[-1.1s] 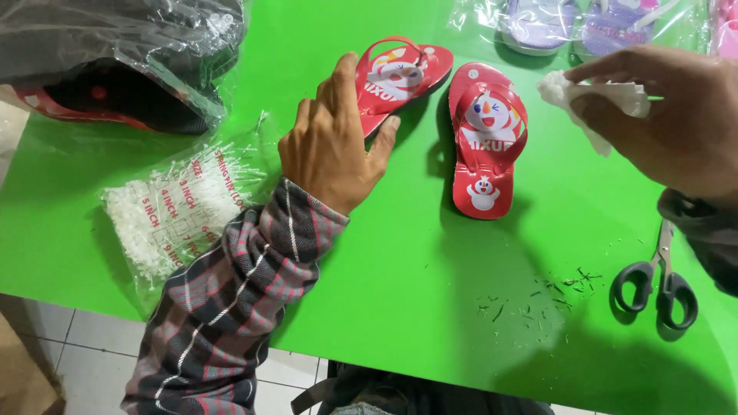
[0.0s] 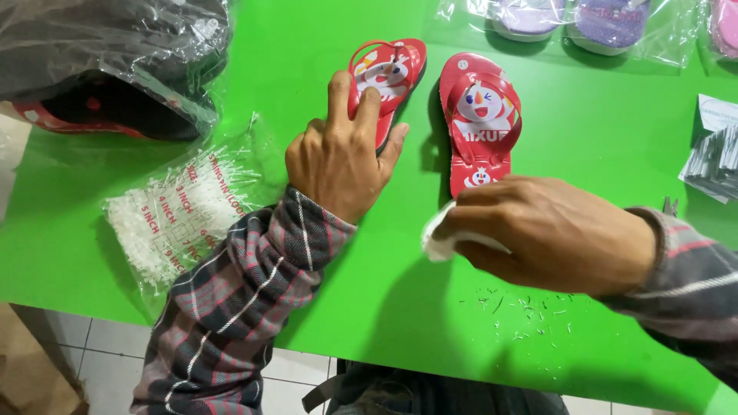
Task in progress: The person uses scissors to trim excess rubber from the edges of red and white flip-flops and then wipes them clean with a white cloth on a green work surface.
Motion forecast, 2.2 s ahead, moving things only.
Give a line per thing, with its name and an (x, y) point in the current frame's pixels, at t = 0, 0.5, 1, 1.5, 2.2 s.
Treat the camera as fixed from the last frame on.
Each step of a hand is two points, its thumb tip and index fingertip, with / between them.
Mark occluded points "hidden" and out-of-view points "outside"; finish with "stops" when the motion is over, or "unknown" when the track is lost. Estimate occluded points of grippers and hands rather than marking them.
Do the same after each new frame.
red and white flip-flop: (383, 92) (398, 125) (414, 129) stops
white cloth: (447, 235) (513, 221) (587, 154) hidden hidden
left hand: (403, 121)/(368, 100) (409, 199)/(390, 134) (438, 218)/(408, 167) (431, 182)/(405, 80) (439, 130)/(427, 62)
right hand: (457, 252)/(434, 247) (543, 271)/(500, 240) (580, 181)/(573, 145) (502, 162)/(506, 70) (487, 95)/(486, 66)

